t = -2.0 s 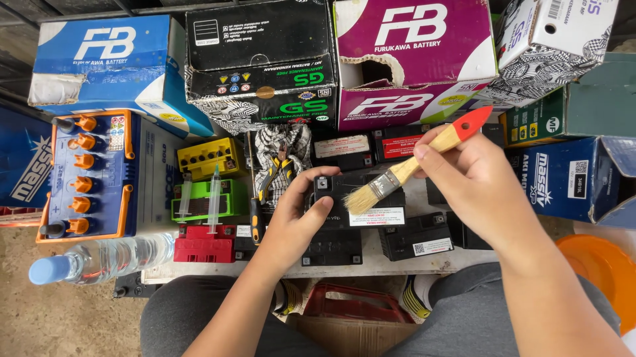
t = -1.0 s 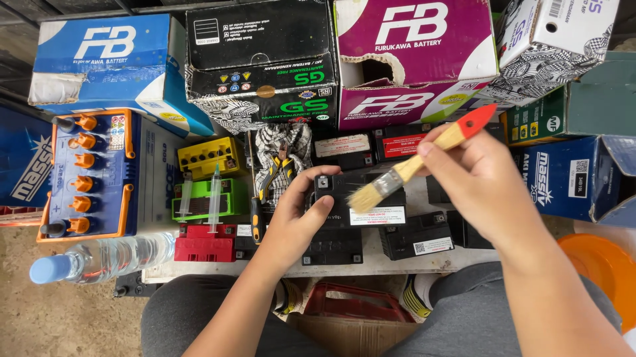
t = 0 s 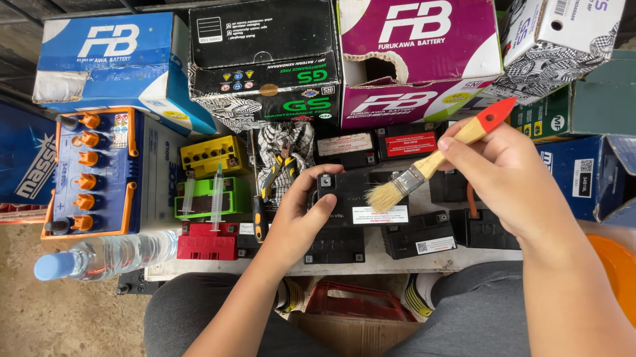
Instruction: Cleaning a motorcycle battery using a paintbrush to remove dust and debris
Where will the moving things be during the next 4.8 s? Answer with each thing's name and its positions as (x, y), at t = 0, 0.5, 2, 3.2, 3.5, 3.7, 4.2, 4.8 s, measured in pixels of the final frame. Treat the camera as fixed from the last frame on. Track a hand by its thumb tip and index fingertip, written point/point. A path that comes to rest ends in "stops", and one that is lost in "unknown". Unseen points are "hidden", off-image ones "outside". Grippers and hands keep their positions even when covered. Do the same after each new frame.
wooden paintbrush with red handle tip: (438, 156) (431, 158) (435, 157) (450, 153) (423, 159) (440, 155) (419, 159) (425, 159)
right hand: (443, 141)/(438, 146) (433, 146)/(425, 157) (436, 145)/(431, 150) (451, 141)/(448, 143) (424, 145)/(423, 148) (442, 143)/(436, 147) (420, 147)/(416, 150) (425, 145)/(421, 148)

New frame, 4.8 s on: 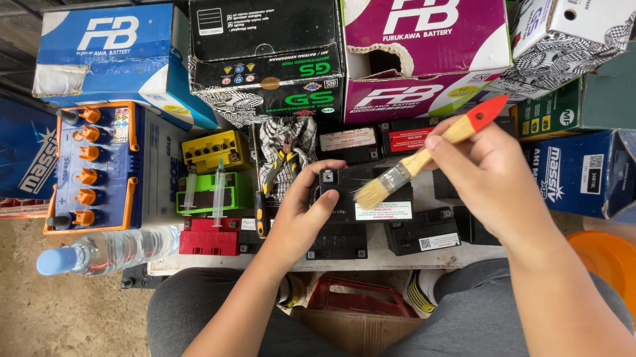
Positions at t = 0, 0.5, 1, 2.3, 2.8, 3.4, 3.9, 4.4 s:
wooden paintbrush with red handle tip: (429, 154) (461, 147) (425, 155) (459, 148) (428, 154) (419, 156) (439, 152) (415, 159)
right hand: (430, 140)/(426, 143) (466, 134)/(460, 137) (426, 142)/(422, 145) (461, 134)/(455, 140) (427, 145)/(420, 154) (420, 146)/(415, 147) (438, 145)/(433, 152) (416, 151)/(413, 153)

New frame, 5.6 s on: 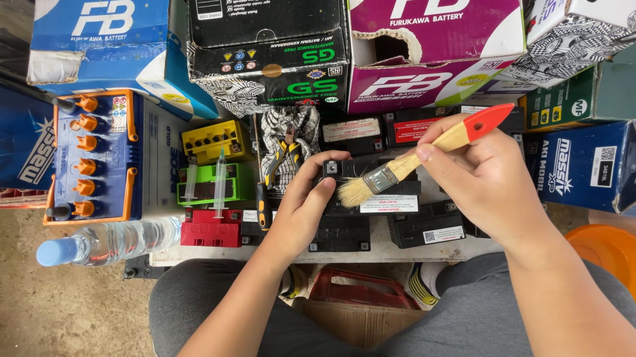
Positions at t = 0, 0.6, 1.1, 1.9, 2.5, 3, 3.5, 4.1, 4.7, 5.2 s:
wooden paintbrush with red handle tip: (422, 155) (432, 151) (406, 166) (418, 161) (447, 148) (421, 170) (453, 160) (427, 171) (422, 173) (435, 166)
right hand: (422, 149)/(423, 158) (433, 142)/(430, 153) (406, 156)/(402, 164) (418, 153)/(415, 159) (443, 139)/(442, 143) (418, 167)/(414, 171) (449, 151)/(445, 156) (424, 168)/(420, 167) (417, 169)/(415, 173) (428, 161)/(429, 161)

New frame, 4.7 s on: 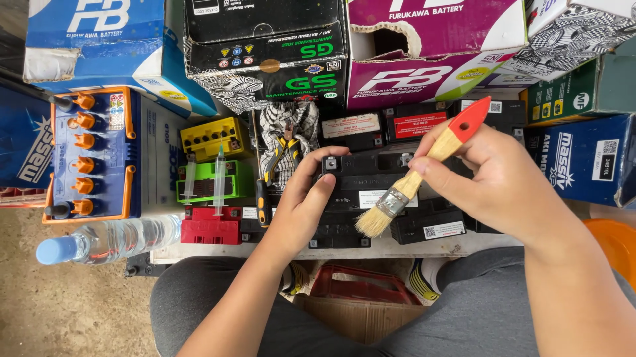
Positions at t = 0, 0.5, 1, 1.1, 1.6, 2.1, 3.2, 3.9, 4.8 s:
wooden paintbrush with red handle tip: (422, 169) (436, 162) (430, 163) (426, 166) (428, 170) (465, 148) (434, 127) (419, 130) (453, 123)
right hand: (417, 165)/(416, 169) (429, 156)/(430, 157) (426, 159)/(424, 158) (420, 161)/(418, 159) (423, 168)/(416, 161) (458, 141)/(451, 140) (425, 129)/(424, 124) (420, 126)/(414, 126) (457, 105)/(455, 105)

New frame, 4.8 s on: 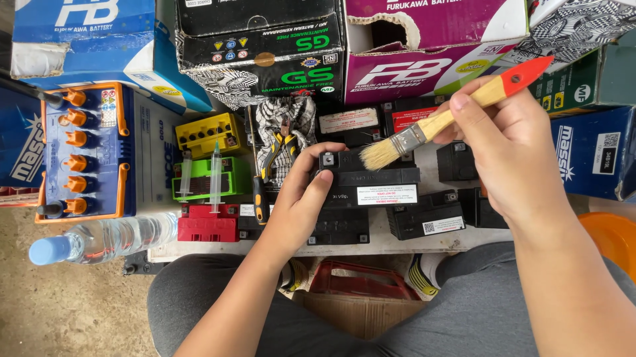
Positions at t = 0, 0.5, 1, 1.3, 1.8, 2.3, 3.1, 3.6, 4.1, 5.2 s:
wooden paintbrush with red handle tip: (453, 116) (470, 113) (497, 99) (470, 108) (406, 130) (401, 128) (406, 122) (406, 123) stops
right hand: (457, 97)/(455, 97) (468, 99)/(468, 101) (487, 85)/(487, 94) (455, 100)/(458, 93) (393, 144)/(388, 129) (390, 145)/(382, 131) (397, 144)/(391, 122) (393, 148)/(389, 123) stops

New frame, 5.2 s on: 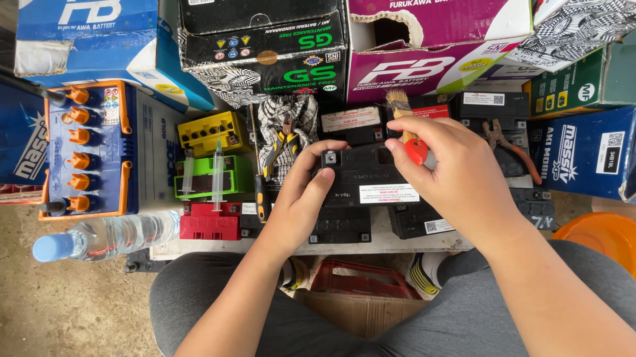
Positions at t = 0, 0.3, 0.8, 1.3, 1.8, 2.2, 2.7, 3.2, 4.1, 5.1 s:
wooden paintbrush with red handle tip: (407, 127) (407, 127) (405, 128) (402, 129) (405, 128) (408, 128) (409, 127) (410, 126) (410, 135) (405, 169)
black battery cap strip: (379, 177) (379, 177) (379, 177) (379, 177) (379, 177) (379, 177) (379, 177) (379, 176) (340, 179) (340, 198)
left hand: (330, 169)/(344, 147) (331, 169)/(344, 148) (332, 170)/(343, 145) (331, 169)/(343, 149) (329, 169)/(342, 148) (326, 174)/(337, 151) (339, 180)/(341, 171) (340, 179)/(341, 173) (311, 157)/(317, 131) (369, 161)/(376, 146)
right hand: (393, 147)/(392, 125) (392, 148)/(391, 126) (392, 149)/(389, 126) (391, 146)/(386, 128) (393, 147)/(389, 126) (395, 147)/(392, 125) (395, 147)/(393, 123) (398, 143)/(395, 124) (405, 141)/(396, 119) (372, 167)/(383, 150)

